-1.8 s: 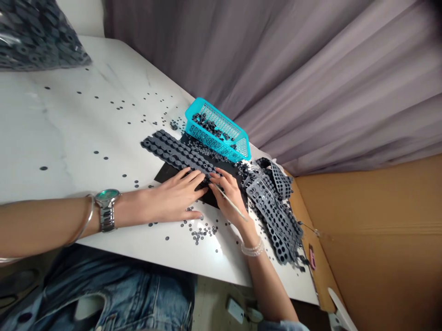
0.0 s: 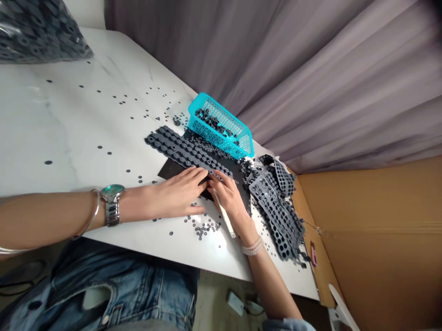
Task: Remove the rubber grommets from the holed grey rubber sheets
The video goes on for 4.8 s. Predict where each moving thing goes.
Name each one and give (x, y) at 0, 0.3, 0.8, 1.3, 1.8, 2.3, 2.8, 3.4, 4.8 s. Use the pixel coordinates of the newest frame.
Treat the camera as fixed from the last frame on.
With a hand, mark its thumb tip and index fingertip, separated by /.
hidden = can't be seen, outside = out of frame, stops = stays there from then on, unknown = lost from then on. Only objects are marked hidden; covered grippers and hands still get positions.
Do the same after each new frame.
white pen-like pick tool: (224, 214) (227, 206) (236, 198) (229, 199) (224, 201) (242, 185) (232, 200) (221, 205) (219, 207)
right hand: (210, 189)/(205, 187) (221, 180)/(216, 175) (220, 179)/(217, 176) (212, 179)/(209, 176) (209, 177)/(205, 174) (234, 170)/(232, 169) (214, 183)/(211, 180) (208, 181)/(204, 180) (212, 180)/(206, 179)

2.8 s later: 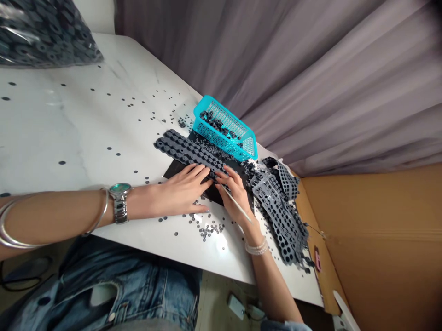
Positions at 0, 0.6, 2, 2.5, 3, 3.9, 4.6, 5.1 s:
white pen-like pick tool: (236, 202) (225, 207) (223, 209) (259, 189) (229, 194) (248, 186) (231, 202) (222, 206)
right hand: (219, 184)/(215, 182) (212, 183)/(208, 181) (216, 182)/(210, 180) (247, 172)/(244, 170) (214, 177)/(211, 174) (243, 173)/(241, 172) (216, 184)/(212, 181) (213, 181)/(207, 181)

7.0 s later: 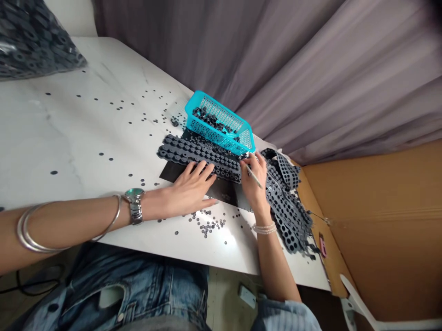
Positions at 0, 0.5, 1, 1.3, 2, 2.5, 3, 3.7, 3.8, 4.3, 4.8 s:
white pen-like pick tool: (253, 176) (231, 194) (221, 199) (243, 180) (222, 185) (230, 176) (229, 191) (228, 193) (228, 195) (217, 199) (237, 182)
left hand: (216, 197)/(215, 175) (209, 194)/(206, 174) (206, 195)/(207, 175) (206, 193)/(208, 173) (207, 197)/(202, 173) (206, 197)/(203, 171) (206, 197)/(201, 173) (206, 199)/(203, 172) (206, 199)/(202, 171) (205, 199)/(201, 173) (204, 198)/(202, 169)
right hand: (243, 163)/(241, 164) (213, 177)/(209, 175) (210, 175)/(205, 175) (237, 165)/(235, 168) (207, 169)/(204, 167) (226, 158)/(221, 160) (209, 176)/(205, 174) (210, 172)/(205, 169) (209, 177)/(205, 173) (204, 175)/(198, 174) (221, 165)/(217, 162)

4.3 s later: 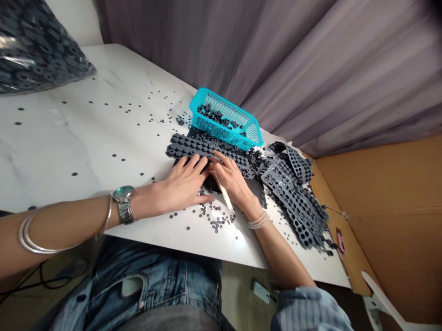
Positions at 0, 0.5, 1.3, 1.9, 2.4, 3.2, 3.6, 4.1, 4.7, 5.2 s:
white pen-like pick tool: (225, 195) (245, 177) (224, 184) (239, 171) (246, 185) (238, 192) (234, 193) (229, 196) (237, 183) (231, 193)
long grey rubber grommet sheet: (210, 154) (210, 152) (210, 153) (209, 153) (215, 155) (220, 155) stops
left hand: (214, 195)/(208, 170) (212, 195)/(209, 166) (213, 196)/(204, 170) (213, 195)/(208, 167) (217, 190)/(218, 168) (214, 189)/(211, 168) (214, 190)/(210, 170) (213, 190)/(209, 171) (212, 190)/(209, 167) (210, 190)/(203, 174)
right hand: (211, 171)/(206, 171) (227, 161)/(224, 158) (207, 166)/(202, 162) (224, 154)/(223, 152) (244, 169)/(244, 172) (218, 175)/(214, 171) (217, 174)/(213, 171) (214, 174)/(210, 172) (221, 165)/(217, 162) (212, 174)/(207, 170)

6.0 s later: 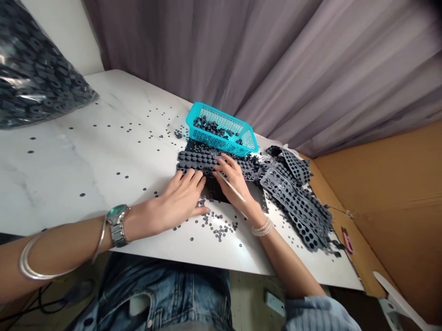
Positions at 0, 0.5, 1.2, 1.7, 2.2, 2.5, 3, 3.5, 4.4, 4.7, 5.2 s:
white pen-like pick tool: (233, 188) (226, 200) (241, 181) (224, 198) (224, 198) (222, 201) (216, 194) (221, 201) (224, 182) (220, 188) (215, 192)
left hand: (209, 204)/(205, 179) (206, 206)/(198, 179) (205, 205)/(199, 176) (203, 207)/(191, 184) (202, 207)/(191, 183) (202, 207)/(187, 188) (204, 207)/(190, 187) (202, 208)/(187, 191) (204, 207)/(192, 186) stops
right hand: (215, 172)/(212, 168) (206, 183)/(200, 179) (235, 163)/(232, 161) (203, 181)/(198, 178) (204, 179)/(200, 176) (200, 183)/(194, 178) (200, 170)/(195, 170) (199, 182)/(194, 178) (206, 169)/(203, 166) (200, 174)/(195, 172) (197, 173)/(193, 172)

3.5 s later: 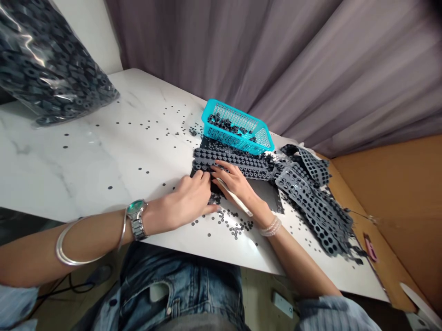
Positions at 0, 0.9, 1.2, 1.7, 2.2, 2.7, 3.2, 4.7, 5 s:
white pen-like pick tool: (237, 200) (239, 180) (235, 186) (230, 190) (226, 189) (251, 170) (236, 181) (236, 189) (232, 196)
left hand: (218, 205)/(202, 188) (219, 204)/(206, 183) (220, 205)/(203, 186) (220, 205)/(205, 184) (218, 204)/(208, 183) (222, 203)/(213, 178) (206, 193)/(206, 168) stops
right hand: (215, 180)/(209, 176) (221, 167)/(217, 164) (215, 172)/(210, 170) (213, 171)/(208, 170) (220, 163)/(212, 164) (236, 154)/(234, 153) (212, 169)/(207, 167) (212, 176)/(207, 174) (210, 176)/(205, 175)

